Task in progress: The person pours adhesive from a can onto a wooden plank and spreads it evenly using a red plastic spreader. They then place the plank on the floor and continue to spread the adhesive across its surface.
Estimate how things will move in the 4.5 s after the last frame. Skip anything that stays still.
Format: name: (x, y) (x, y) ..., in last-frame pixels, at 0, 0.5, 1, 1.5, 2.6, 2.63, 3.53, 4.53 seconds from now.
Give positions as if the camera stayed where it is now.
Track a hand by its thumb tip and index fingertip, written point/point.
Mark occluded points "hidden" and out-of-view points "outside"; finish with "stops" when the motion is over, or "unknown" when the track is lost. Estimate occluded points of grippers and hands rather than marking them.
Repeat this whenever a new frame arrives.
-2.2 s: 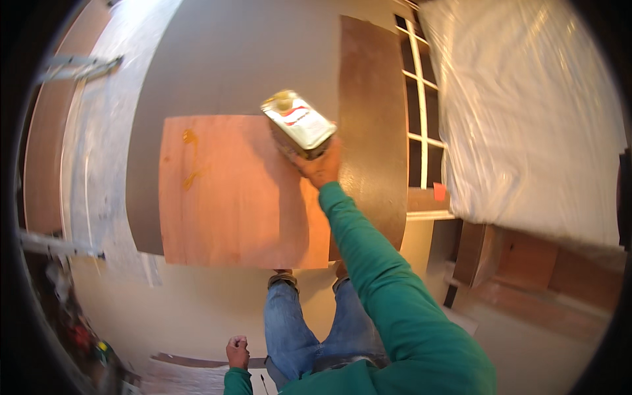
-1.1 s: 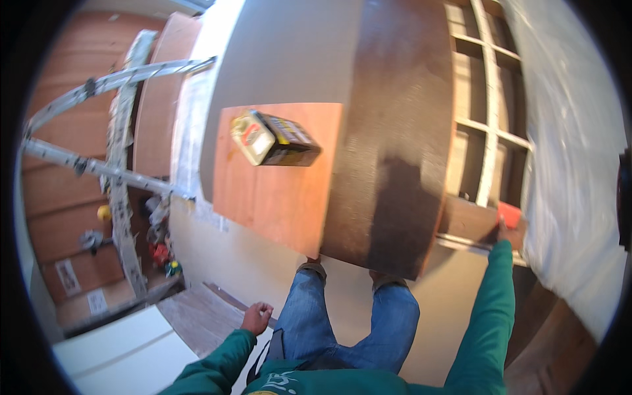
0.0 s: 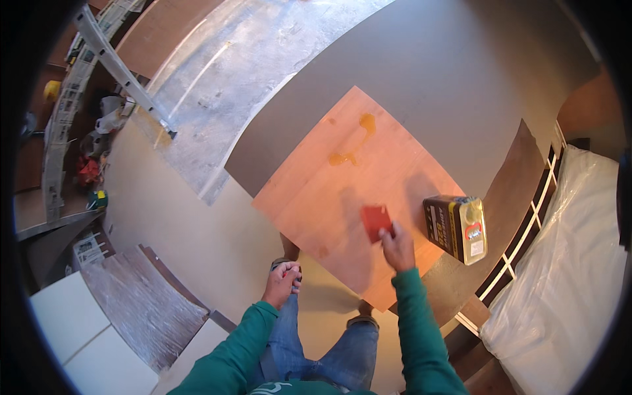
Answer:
red plastic spreader: (376, 222) (386, 119) (385, 120) (367, 114) (405, 147) (406, 148) (406, 149) (403, 134)
small red can cap: hidden (302, 265) (292, 257) (293, 255) (279, 233) (276, 225) hidden hidden
left hand: (299, 271)/(301, 269) (306, 263)/(306, 255) (296, 255)/(288, 234) (297, 254)/(286, 234) (287, 230)/(280, 211) (285, 221)/(276, 201) (295, 194)/(279, 157) (290, 195)/(277, 160)
right hand: (385, 230)/(385, 225) (395, 128)/(394, 121) (395, 137)/(393, 124) (379, 126)/(378, 123) (404, 153)/(407, 157) (405, 156)/(408, 159) (399, 158)/(399, 165) (403, 155)/(407, 144)

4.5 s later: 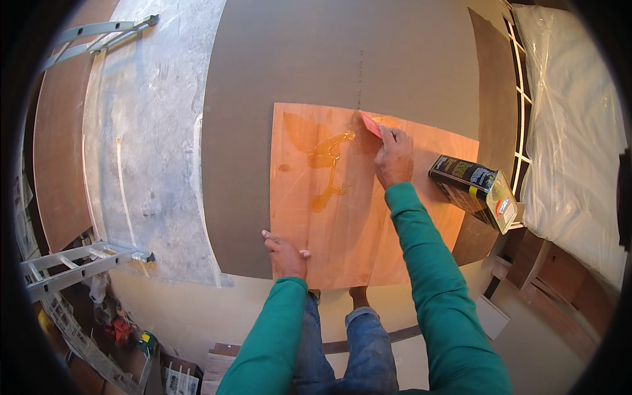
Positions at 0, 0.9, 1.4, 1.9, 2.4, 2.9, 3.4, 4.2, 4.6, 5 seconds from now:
red plastic spreader: (372, 124) (410, 126) (320, 131) (420, 123) (391, 114) (327, 124) (319, 122) (356, 119) (282, 125) (298, 116)
left hand: (299, 252)/(262, 234) (306, 254)/(264, 236) (308, 253)/(268, 234) (305, 252)/(265, 235) (305, 254)/(266, 235) (306, 252)/(267, 236) (305, 253)/(266, 236) (310, 250)/(271, 236) (310, 254)/(271, 235) (312, 250)/(272, 236)
right hand: (383, 145)/(381, 128) (412, 131)/(411, 130) (337, 145)/(325, 133) (432, 119)/(431, 121) (405, 108)/(408, 114) (335, 135)/(337, 134) (343, 137)/(329, 118) (351, 136)/(358, 134) (309, 137)/(300, 126) (324, 130)/(310, 110)

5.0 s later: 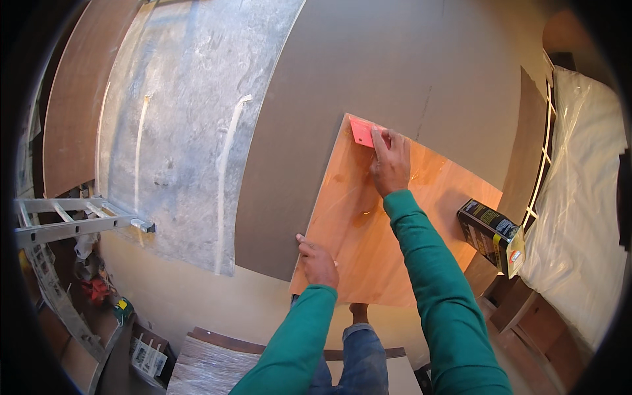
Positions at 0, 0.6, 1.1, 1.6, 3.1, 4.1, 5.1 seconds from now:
red plastic spreader: (362, 132) (422, 158) (368, 118) (357, 138) (342, 194) (328, 212) (347, 215)
small red can cap: hidden hidden hidden hidden (309, 323) (344, 321) (356, 313)
left hand: (333, 260)/(298, 239) (334, 263)/(302, 241) (330, 262)/(302, 239) (326, 258)/(303, 237) (314, 321)/(293, 303) (350, 318)/(340, 303) (360, 313)/(349, 301)
right hand: (383, 152)/(376, 130) (420, 169)/(419, 168) (378, 127)/(380, 124) (377, 141)/(373, 139) (366, 194)/(360, 187) (347, 216)/(343, 214) (366, 212)/(354, 208)

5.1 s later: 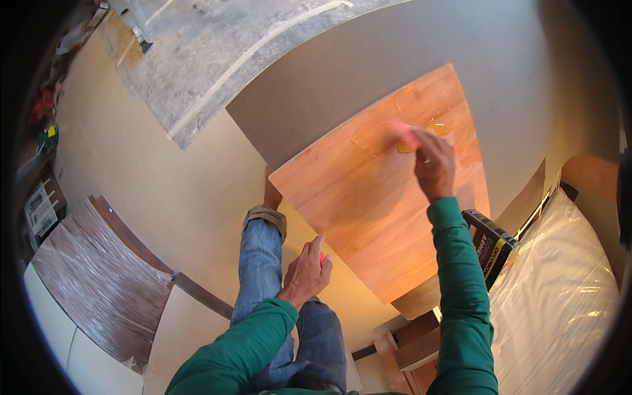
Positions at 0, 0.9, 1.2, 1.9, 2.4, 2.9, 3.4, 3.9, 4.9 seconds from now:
red plastic spreader: (403, 132) (347, 154) (330, 162) (421, 99) (457, 139) (417, 148) (335, 151) (299, 187) (276, 190)
left hand: (329, 259)/(321, 238) (330, 259)/(322, 241) (332, 259)/(323, 241) (332, 248)/(324, 234) (329, 256)/(322, 245) (319, 265)/(310, 252) (319, 268)/(310, 256) stops
right hand: (423, 141)/(418, 129) (371, 163)/(359, 147) (355, 173)/(342, 159) (428, 90)/(428, 98) (461, 147)/(461, 148) (416, 159)/(417, 162) (341, 166)/(342, 155) (327, 185)/(305, 176) (290, 203)/(292, 199)

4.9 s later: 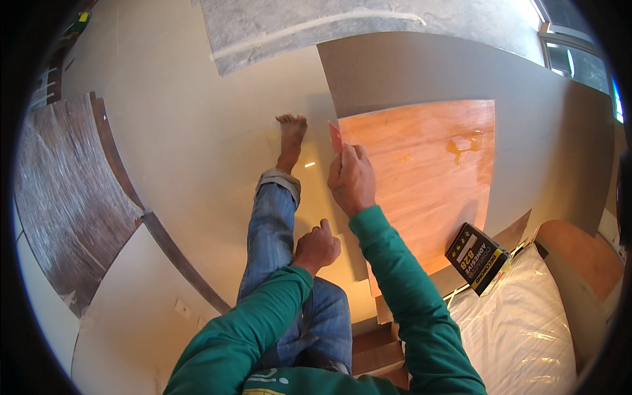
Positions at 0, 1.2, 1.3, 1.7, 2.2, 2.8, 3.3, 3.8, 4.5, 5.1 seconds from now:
red plastic spreader: (335, 137) (423, 169) (428, 171) (381, 154) (487, 159) (400, 143) (385, 153) (364, 166) (368, 199) (377, 231)
left hand: (331, 239)/(321, 229) (329, 237)/(319, 228) (329, 238)/(319, 228) (329, 239)/(317, 224) (326, 235)/(316, 222) (334, 253)/(325, 237) (351, 248)/(342, 237) (352, 261)/(342, 252) (347, 262)/(337, 253) (365, 251)/(356, 229)
right hand: (345, 154)/(347, 151) (416, 178)/(418, 169) (425, 180)/(428, 171) (393, 173)/(394, 154) (490, 165)/(492, 166) (405, 155)/(405, 155) (395, 173)/(394, 154) (368, 175)/(362, 161) (393, 201)/(383, 196) (398, 230)/(389, 224)

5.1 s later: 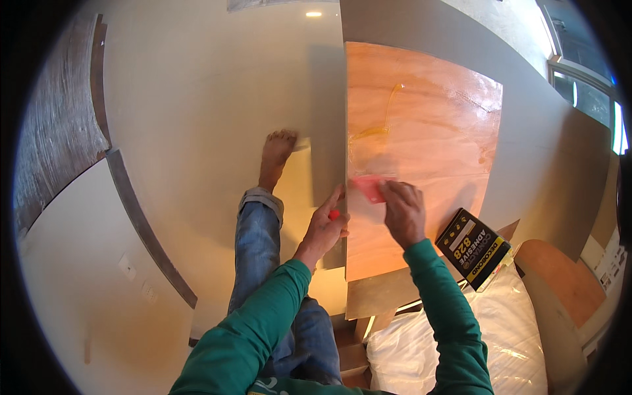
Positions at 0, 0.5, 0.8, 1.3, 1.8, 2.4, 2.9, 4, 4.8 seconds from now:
red plastic spreader: (369, 188) (363, 105) (354, 174) (368, 180) (380, 197) (373, 195) (404, 172) (374, 155) (358, 263)
small red can cap: (335, 214) (340, 215) (339, 218) (338, 202) (335, 205) (336, 205) (335, 204) (302, 196) (299, 190)
left hand: (349, 216)/(341, 190) (356, 217)/(344, 195) (355, 220)/(346, 196) (352, 208)/(346, 180) (348, 209)/(344, 183) (349, 210)/(346, 184) (350, 208)/(345, 183) (309, 196)/(310, 180) (306, 192)/(302, 173)
right hand: (395, 191)/(387, 179) (391, 117)/(380, 107) (379, 180)/(367, 172) (389, 188)/(380, 174) (398, 203)/(388, 190) (393, 202)/(381, 189) (422, 183)/(412, 170) (397, 172)/(385, 158) (372, 273)/(364, 260)

